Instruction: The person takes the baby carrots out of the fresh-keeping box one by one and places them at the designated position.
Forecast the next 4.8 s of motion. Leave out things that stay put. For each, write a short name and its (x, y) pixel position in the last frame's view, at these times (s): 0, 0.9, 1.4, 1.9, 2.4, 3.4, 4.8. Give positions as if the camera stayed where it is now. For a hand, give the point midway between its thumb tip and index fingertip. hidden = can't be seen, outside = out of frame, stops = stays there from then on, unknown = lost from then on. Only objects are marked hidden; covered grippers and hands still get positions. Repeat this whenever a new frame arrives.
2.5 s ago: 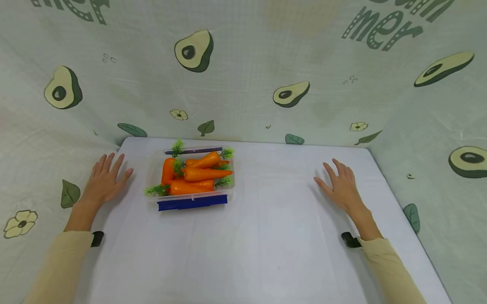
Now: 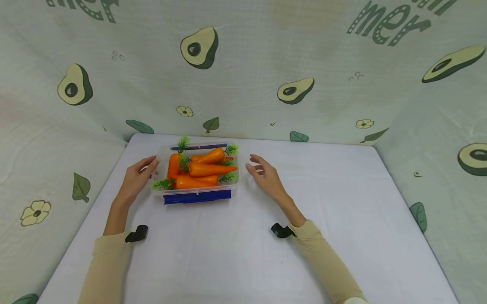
clear plastic box with blue latches: (197, 173) (197, 173) (201, 175) (207, 177) (217, 179) (232, 183) (241, 187)
orange carrot with green top: (210, 170) (210, 170) (214, 172) (220, 174) (230, 176) (245, 181) (252, 185)
orange carrot with green top: (212, 157) (212, 157) (216, 158) (222, 161) (232, 163) (247, 167) (254, 173)
orange carrot with green top: (193, 183) (193, 184) (197, 185) (204, 188) (213, 190) (229, 196) (237, 200)
left hand: (153, 159) (153, 159) (158, 160) (165, 162) (174, 163) (191, 166) (200, 165)
right hand: (249, 161) (239, 164) (243, 166) (250, 169) (260, 172) (276, 179) (285, 171)

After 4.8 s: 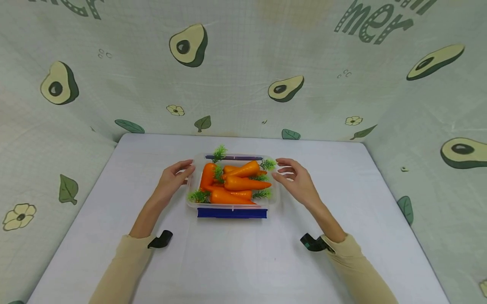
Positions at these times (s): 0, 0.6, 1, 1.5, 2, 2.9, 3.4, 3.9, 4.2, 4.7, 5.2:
orange carrot with green top: (245, 184) (245, 184) (245, 184) (243, 183) (244, 184) (257, 173) (269, 165) (281, 159) (286, 159) (291, 162) (292, 168)
right hand: (276, 169) (250, 173) (240, 181) (237, 185) (239, 185) (255, 170) (272, 159) (287, 150) (293, 150) (300, 154) (301, 160)

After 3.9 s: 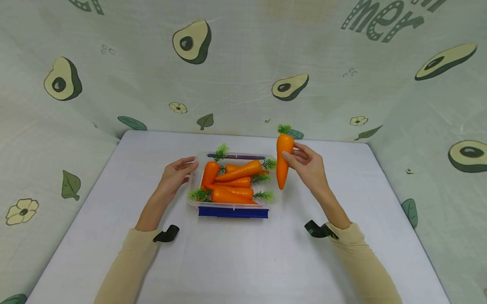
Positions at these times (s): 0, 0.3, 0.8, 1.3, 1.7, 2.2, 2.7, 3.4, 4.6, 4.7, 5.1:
orange carrot with green top: (284, 159) (288, 159) (294, 162) (295, 167) (295, 169) (291, 172) (288, 171) stops
right hand: (290, 149) (296, 149) (303, 154) (304, 160) (303, 162) (297, 165) (294, 166) (292, 167) (268, 155) (265, 156) (250, 165)

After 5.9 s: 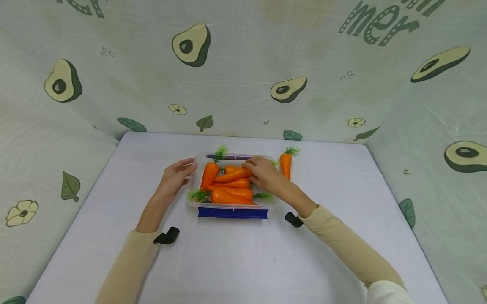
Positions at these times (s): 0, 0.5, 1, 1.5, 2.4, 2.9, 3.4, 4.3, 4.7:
orange carrot with green top: (241, 173) (241, 173) (242, 173) (244, 162) (277, 147) (296, 154) (306, 164) (304, 171) (303, 171)
right hand: (246, 173) (247, 173) (247, 173) (250, 167) (282, 155) (299, 160) (311, 167) (310, 174) (309, 173)

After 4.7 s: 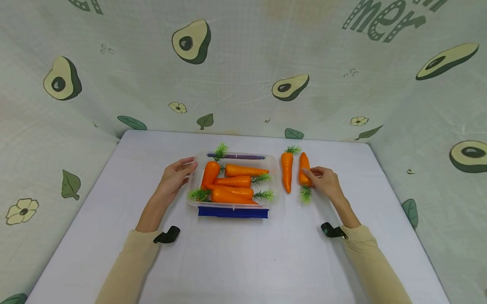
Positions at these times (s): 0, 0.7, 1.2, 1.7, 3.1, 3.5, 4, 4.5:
right hand: (310, 173) (314, 171) (310, 166) (298, 161) (245, 172) (230, 180) (219, 192) (217, 197)

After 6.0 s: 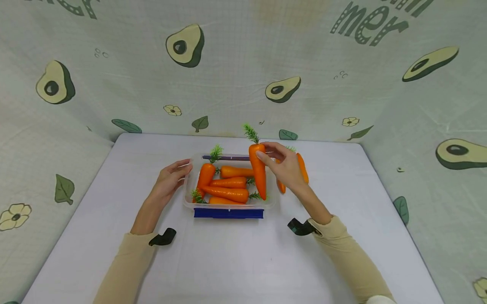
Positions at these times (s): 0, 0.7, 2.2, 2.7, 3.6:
orange carrot with green top: (259, 169) (289, 166) (316, 176) (315, 178) (312, 179)
right hand: (261, 151) (296, 147) (327, 160) (324, 164) (321, 167)

